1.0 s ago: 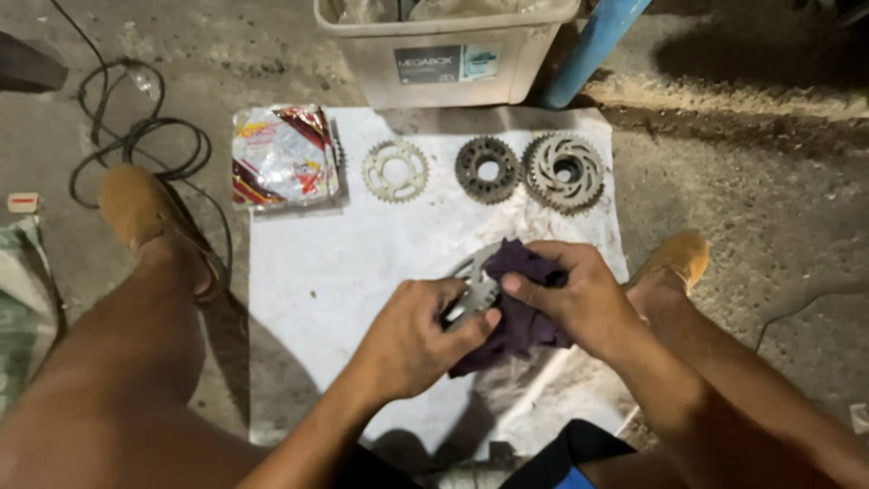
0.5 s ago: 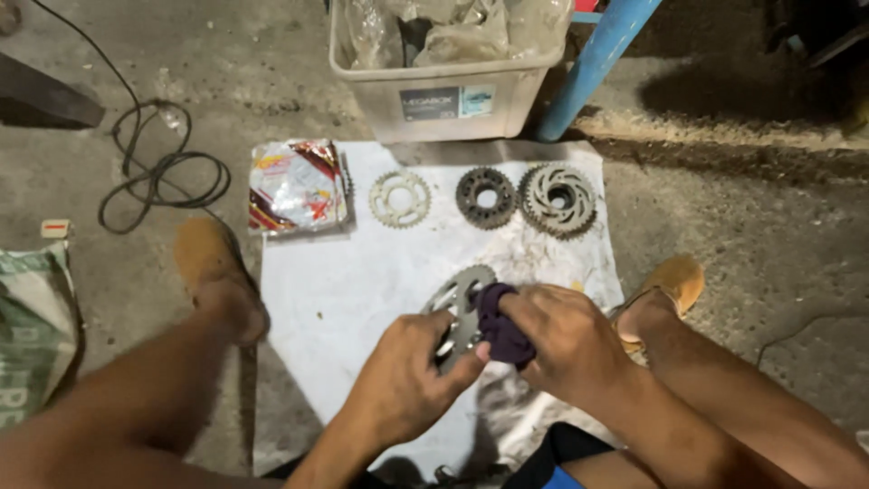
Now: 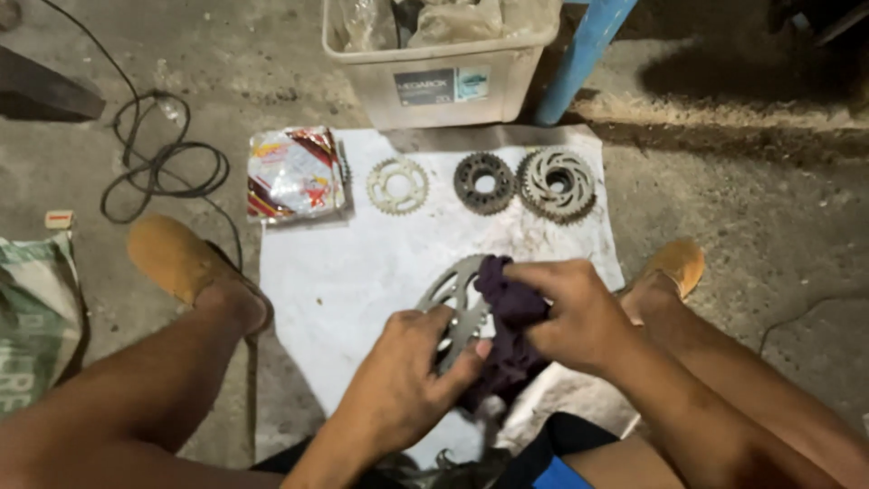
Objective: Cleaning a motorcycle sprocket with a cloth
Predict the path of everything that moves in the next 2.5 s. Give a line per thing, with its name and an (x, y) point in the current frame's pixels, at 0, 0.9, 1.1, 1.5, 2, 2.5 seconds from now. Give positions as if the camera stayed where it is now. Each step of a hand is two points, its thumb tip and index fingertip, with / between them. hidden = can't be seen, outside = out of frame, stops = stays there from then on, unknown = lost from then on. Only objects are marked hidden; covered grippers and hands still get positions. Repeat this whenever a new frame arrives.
silver metal sprocket: (462, 307) (474, 280) (488, 248) (499, 234) (472, 240) (442, 242)
dark purple cloth: (511, 323) (509, 271) (537, 260) (536, 275) (521, 258) (471, 245)
left hand: (480, 350)/(455, 351) (475, 307)/(476, 313) (502, 261)/(477, 295) (500, 252)/(483, 277) (482, 252)/(458, 286) (442, 269)/(440, 279)
right hand: (534, 327)/(504, 273) (513, 279)/(517, 240) (526, 240)/(522, 224) (545, 255)/(531, 217) (510, 244)/(507, 235) (487, 260)/(479, 223)

